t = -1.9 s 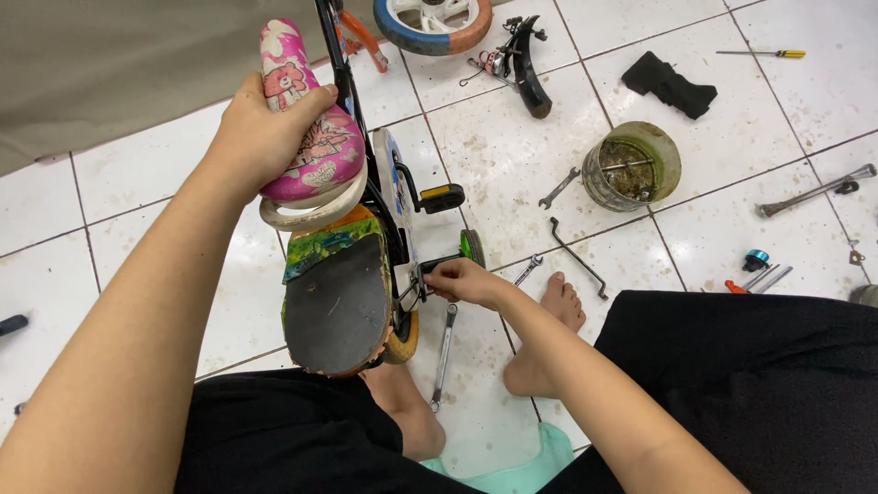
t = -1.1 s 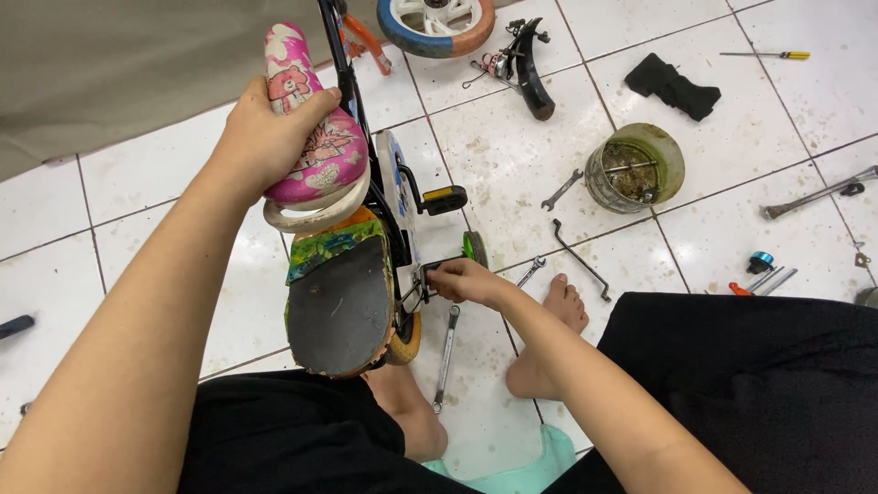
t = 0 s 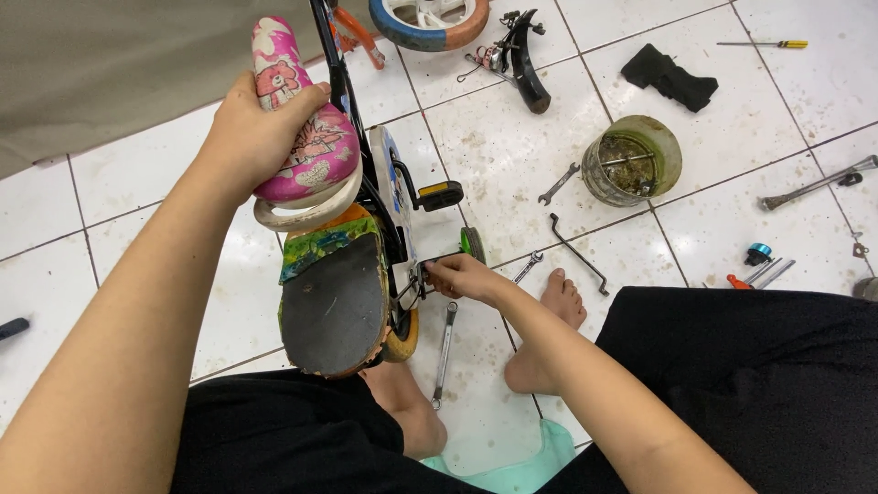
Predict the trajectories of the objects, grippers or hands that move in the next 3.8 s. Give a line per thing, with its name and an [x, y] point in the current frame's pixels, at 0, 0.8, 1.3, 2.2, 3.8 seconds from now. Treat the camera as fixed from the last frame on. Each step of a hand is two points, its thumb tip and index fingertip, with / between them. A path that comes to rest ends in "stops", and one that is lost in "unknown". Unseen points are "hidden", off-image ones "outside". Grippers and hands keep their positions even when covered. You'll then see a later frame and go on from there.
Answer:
small axle nut: [427, 276] [423, 278] [423, 277] [424, 281] [526, 160]
right hand: [427, 262]/[433, 290] [423, 275]/[433, 288] [423, 266]/[430, 295] [423, 268]/[430, 294] [537, 168]/[532, 165]

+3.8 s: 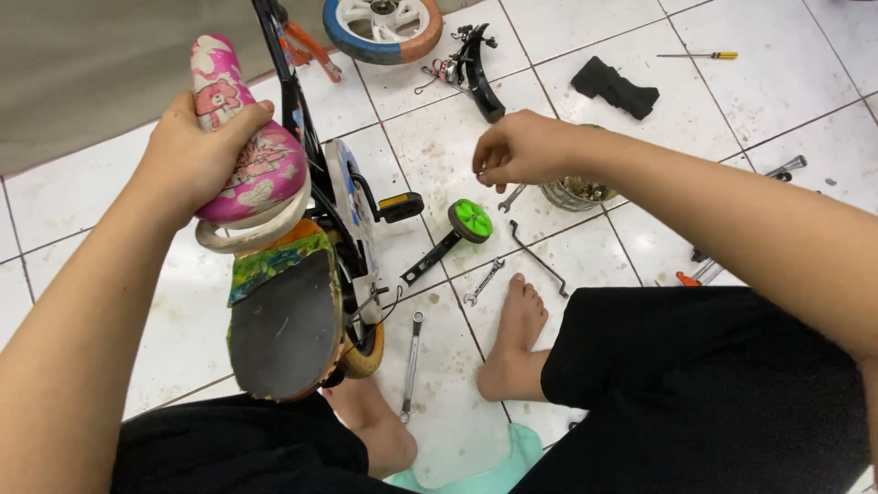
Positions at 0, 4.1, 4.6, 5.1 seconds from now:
child's bicycle with pink saddle: [302, 225] hidden hidden [315, 153]
round greenish parts container: [579, 182] [536, 192] [552, 189] [552, 189]
right hand: [491, 181]/[487, 178] [530, 209]/[516, 196] [527, 202]/[518, 194] [520, 189]/[519, 185]

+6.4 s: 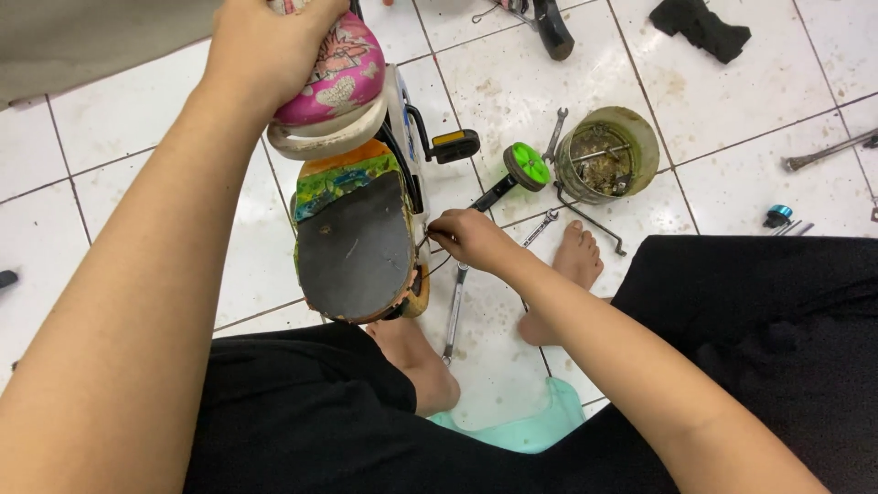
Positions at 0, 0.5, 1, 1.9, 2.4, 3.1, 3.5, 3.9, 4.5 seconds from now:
child's bicycle with pink saddle: [364, 144] [363, 137] [371, 142] [354, 133] [319, 141] [303, 156] [297, 159] [302, 163] [287, 149]
left hand: outside/[301, 6] [343, 18]/outside [384, 21]/[340, 8] [340, 15]/[275, 48] [316, 24]/[241, 67] [313, 64]/outside [317, 76]/[254, 65] [293, 60]/[230, 72] [260, 44]/[219, 79]
right hand: [436, 237]/[430, 233] [444, 226]/[448, 221] [379, 194]/[411, 153] [423, 142]/[423, 103] [389, 90]/[396, 67] [366, 96]/[382, 80] [470, 70]/[491, 47] [476, 91]/[478, 105] outside

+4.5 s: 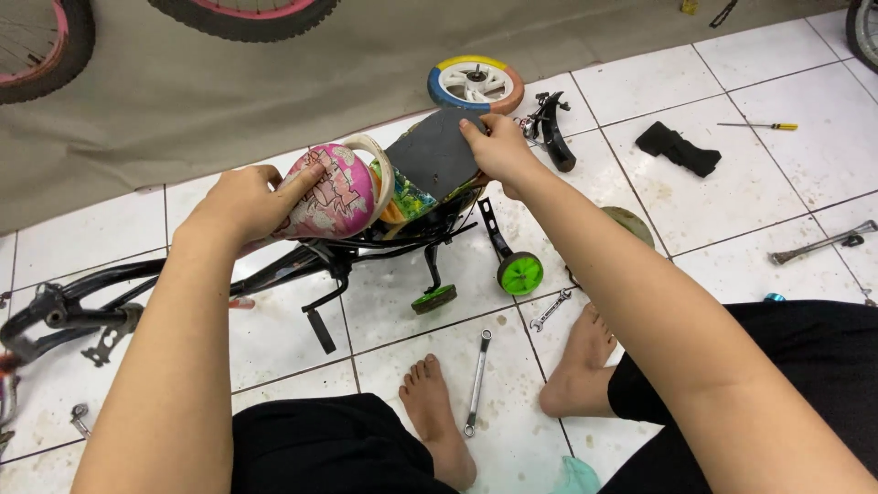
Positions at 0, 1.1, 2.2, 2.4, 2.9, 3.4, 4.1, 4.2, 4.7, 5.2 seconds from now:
child's bicycle with pink saddle: [329, 247] [355, 232] [336, 238] [328, 240] [335, 238] stops
long silver ring wrench: [477, 383] [477, 383] [484, 291] [483, 247] [488, 239] [478, 214] [480, 258] [471, 270] [464, 281] [455, 273]
left hand: [320, 171]/[283, 194] [376, 199]/[340, 106] [381, 196]/[340, 113] [375, 166]/[333, 123] [371, 147]/[331, 137] [373, 148]/[332, 140] stops
right hand: [466, 117]/[471, 126] [504, 337]/[509, 346] [486, 260]/[480, 272] [482, 242]/[481, 244] [476, 240]/[474, 239] [472, 231]/[470, 237] [469, 250]/[467, 256] [467, 258]/[461, 264] [461, 268]/[454, 264] [457, 261]/[446, 258]

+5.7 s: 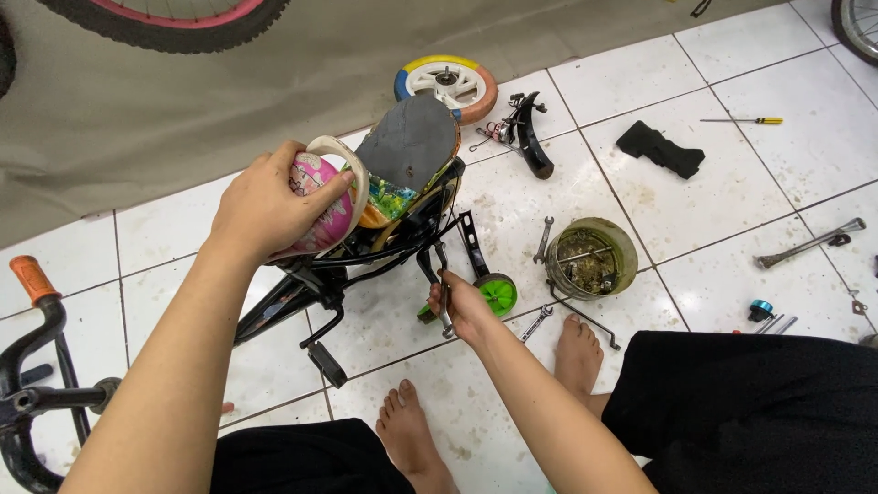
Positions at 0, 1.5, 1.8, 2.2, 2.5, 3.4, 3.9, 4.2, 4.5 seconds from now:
long silver ring wrench: [444, 291] [429, 297] [428, 294] [418, 288] [418, 289] [417, 289] [415, 289] [432, 302] [442, 297]
right hand: [445, 273]/[438, 273] [429, 280]/[427, 276] [435, 278]/[421, 274] [433, 266]/[422, 266] [430, 270]/[420, 273] [429, 276]/[419, 277] [427, 278]/[416, 279] [443, 284]/[433, 290] [445, 286]/[442, 282]

